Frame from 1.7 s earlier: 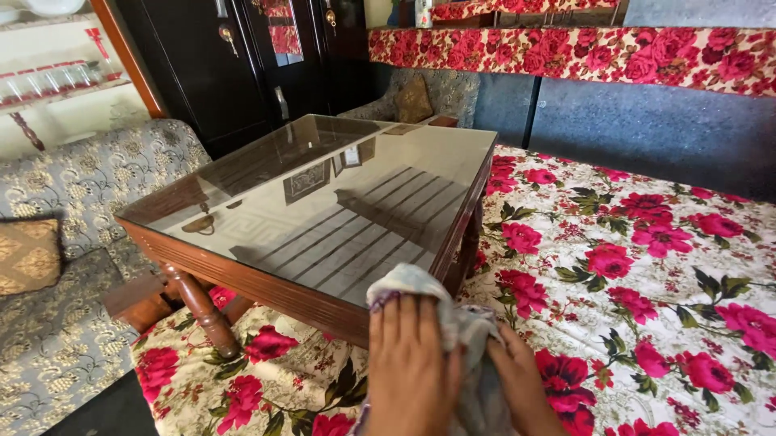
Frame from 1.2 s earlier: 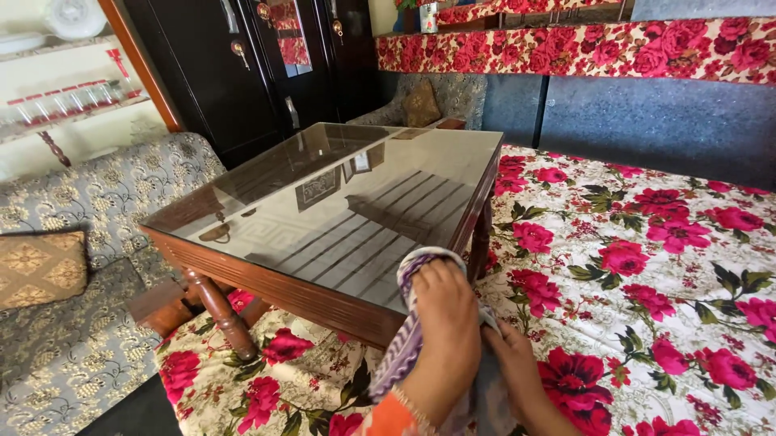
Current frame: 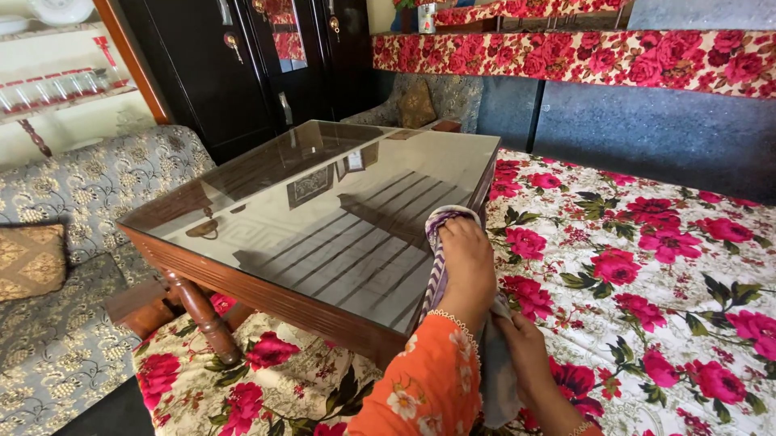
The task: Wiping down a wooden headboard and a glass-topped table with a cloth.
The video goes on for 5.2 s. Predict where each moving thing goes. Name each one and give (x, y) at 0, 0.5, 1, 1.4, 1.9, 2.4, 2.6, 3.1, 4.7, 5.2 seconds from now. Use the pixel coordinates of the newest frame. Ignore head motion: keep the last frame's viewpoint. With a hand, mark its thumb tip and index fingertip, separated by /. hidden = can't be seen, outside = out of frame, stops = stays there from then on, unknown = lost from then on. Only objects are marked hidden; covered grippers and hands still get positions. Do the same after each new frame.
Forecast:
pale blue-grey cloth with purple trim: (467, 297) (479, 360) (486, 405) (472, 407) (435, 371) (414, 369) (422, 360) (432, 335) hidden (375, 360)
left hand: (479, 248)/(465, 221) (478, 340)/(484, 300) (442, 391)/(446, 373) (413, 374)/(412, 377) (420, 399)/(387, 393) (433, 350)/(390, 338) (439, 358)/(411, 326) (442, 328)/(437, 292) unknown
right hand: (500, 320)/(490, 313) (517, 355)/(510, 348) (526, 377)/(512, 371) (532, 396)/(515, 385) (473, 373)/(495, 354) (442, 408)/(455, 367) (436, 414)/(445, 366) (432, 401)/(440, 369) unknown

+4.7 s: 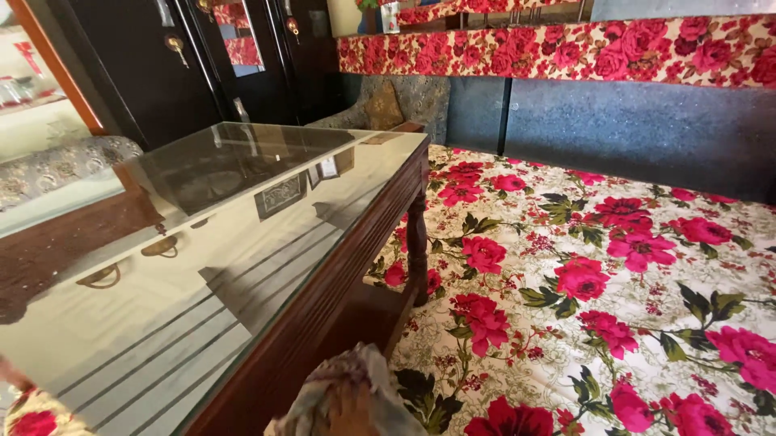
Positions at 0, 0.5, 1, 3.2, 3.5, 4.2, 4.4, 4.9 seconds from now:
pale blue-grey cloth with purple trim: hidden (346, 409) (352, 397) (366, 346) (370, 361) (386, 383) (404, 392) (372, 399)

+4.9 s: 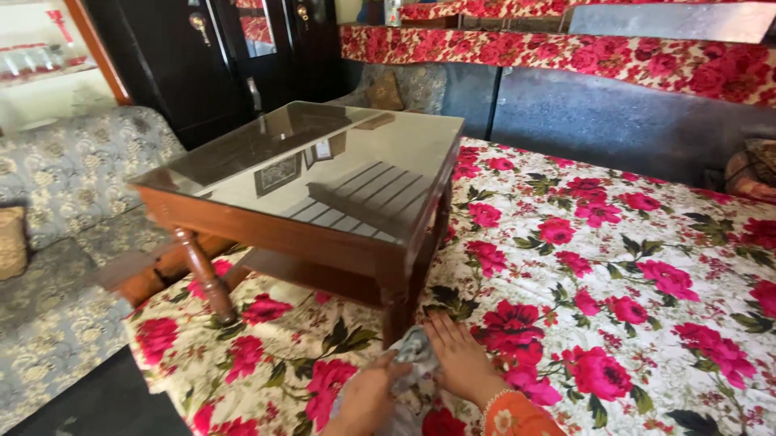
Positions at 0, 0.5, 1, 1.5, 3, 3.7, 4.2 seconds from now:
pale blue-grey cloth with purple trim: (398, 369) (355, 391) (265, 435) outside outside outside (196, 400)
left hand: (380, 395)/(408, 369) (337, 412)/(358, 373) outside/(272, 404) outside outside outside/(111, 425) (190, 403)/(220, 364)
right hand: (436, 380)/(431, 325) (387, 380)/(369, 328) (303, 415)/(274, 361) outside/(164, 425) outside outside/(202, 391) (296, 363)/(284, 331)

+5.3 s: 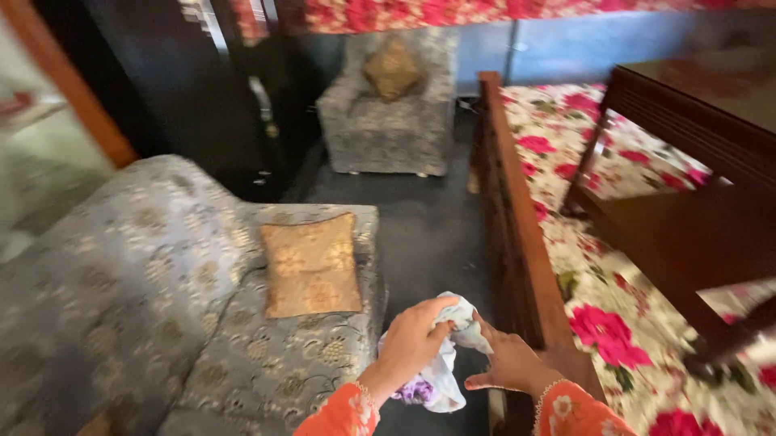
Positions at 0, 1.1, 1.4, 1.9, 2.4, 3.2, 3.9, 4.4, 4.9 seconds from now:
pale blue-grey cloth with purple trim: (436, 351) (645, 368) outside outside outside outside (673, 426) outside outside
left hand: (450, 323)/(453, 300) (618, 356)/(659, 349) outside outside outside outside outside/(733, 433) outside outside
right hand: (469, 390)/(474, 312) (647, 427)/(666, 405) outside outside outside outside outside outside outside

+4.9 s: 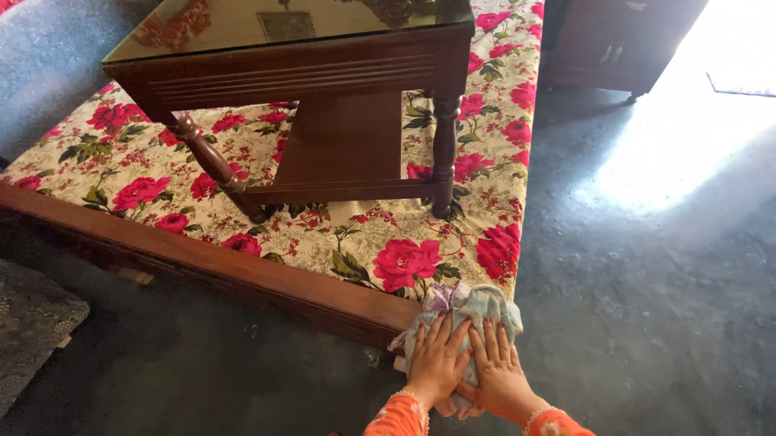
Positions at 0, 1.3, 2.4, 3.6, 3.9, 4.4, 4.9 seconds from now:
pale blue-grey cloth with purple trim: (461, 339) (436, 323) (413, 324) (405, 323) (402, 312) (407, 318) (430, 320)
left hand: (470, 352)/(466, 317) (439, 323)/(439, 292) (411, 321)/(410, 292) (408, 323)/(403, 292) (407, 325)/(400, 294) (419, 329)/(417, 301) (447, 343)/(446, 314)
right hand: (454, 384)/(474, 325) (434, 357)/(448, 297) (406, 352)/(421, 297) (400, 353)/(413, 298) (405, 351)/(411, 299) (412, 359)/(426, 307) (438, 378)/(454, 319)

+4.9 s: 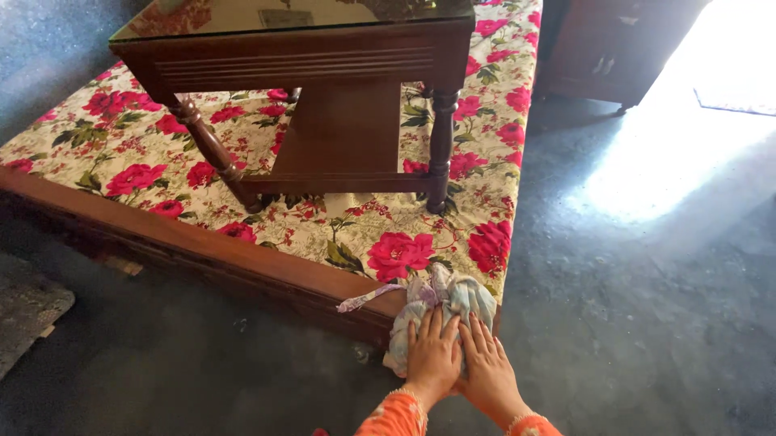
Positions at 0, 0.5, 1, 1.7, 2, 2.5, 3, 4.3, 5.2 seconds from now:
pale blue-grey cloth with purple trim: (439, 321) (445, 322) (449, 317) (446, 321) (442, 326) (446, 323) (461, 317) (465, 316) (451, 319)
left hand: (457, 343)/(454, 315) (460, 345)/(457, 315) (465, 339)/(458, 307) (461, 333)/(458, 303) (459, 332)/(457, 302) (462, 338)/(463, 305) (471, 359)/(473, 315) (463, 345)/(464, 309) (451, 337)/(451, 303)
right hand: (448, 379)/(461, 319) (448, 385)/(466, 319) (459, 359)/(469, 313) (449, 368)/(467, 310) (447, 365)/(466, 308) (448, 370)/(472, 312) (480, 352)/(480, 320) (468, 351)/(472, 311) (448, 368)/(460, 306)

